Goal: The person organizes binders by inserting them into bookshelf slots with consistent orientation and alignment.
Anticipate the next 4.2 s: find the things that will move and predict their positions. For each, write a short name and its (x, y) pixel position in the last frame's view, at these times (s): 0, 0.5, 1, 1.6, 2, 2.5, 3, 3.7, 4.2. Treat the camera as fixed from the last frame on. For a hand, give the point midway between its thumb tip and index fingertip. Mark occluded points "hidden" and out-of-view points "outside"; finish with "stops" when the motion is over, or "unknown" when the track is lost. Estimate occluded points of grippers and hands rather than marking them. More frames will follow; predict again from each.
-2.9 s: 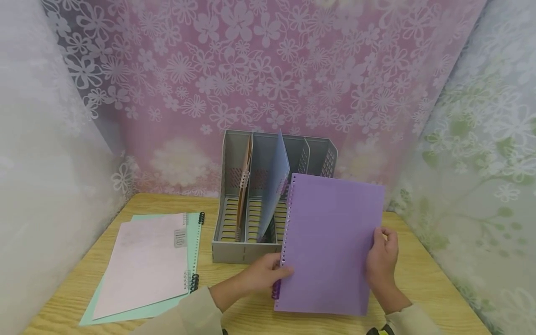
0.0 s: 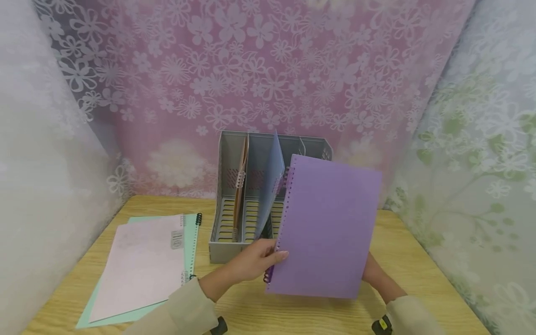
purple spiral binder: (324, 228) (320, 216) (310, 202) (296, 196) (295, 191) (285, 186) (285, 179) stops
left hand: (295, 251) (292, 242) (285, 233) (281, 226) (281, 225) (275, 232) (275, 229) (275, 225) (279, 222)

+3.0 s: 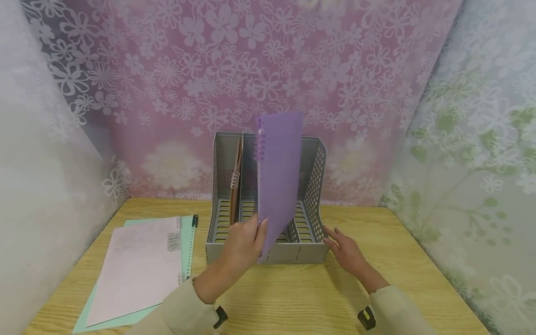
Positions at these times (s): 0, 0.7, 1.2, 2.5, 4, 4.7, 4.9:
purple spiral binder: (279, 179) (278, 176) (278, 175) (285, 171) (290, 171) (295, 171) (296, 170)
left hand: (270, 228) (270, 225) (274, 221) (285, 215) (289, 208) stops

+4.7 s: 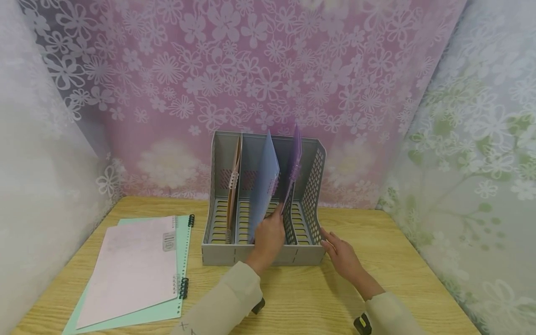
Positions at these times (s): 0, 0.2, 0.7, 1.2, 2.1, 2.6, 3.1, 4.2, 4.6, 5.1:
left hand: (288, 209) (289, 211) (291, 217) (295, 217) (302, 206) (304, 203) (303, 204) (298, 222) (306, 249) (289, 273)

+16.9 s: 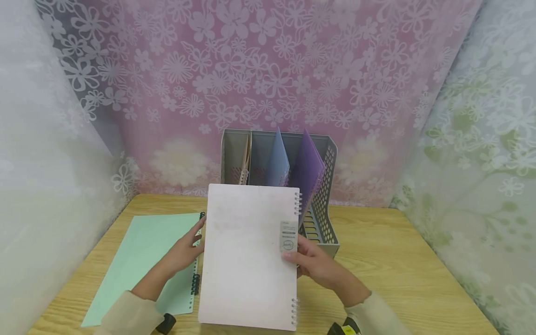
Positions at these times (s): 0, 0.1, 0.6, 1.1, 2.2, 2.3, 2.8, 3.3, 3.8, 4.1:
pale pink spiral notebook: (251, 256) (253, 255) (260, 244) (262, 238) (261, 218) (263, 214) (264, 203) (258, 195) (252, 188) (248, 186)
right hand: (286, 242) (287, 242) (294, 238) (292, 234) (288, 216) (289, 215) (288, 210) (279, 205) (271, 198) (267, 196)

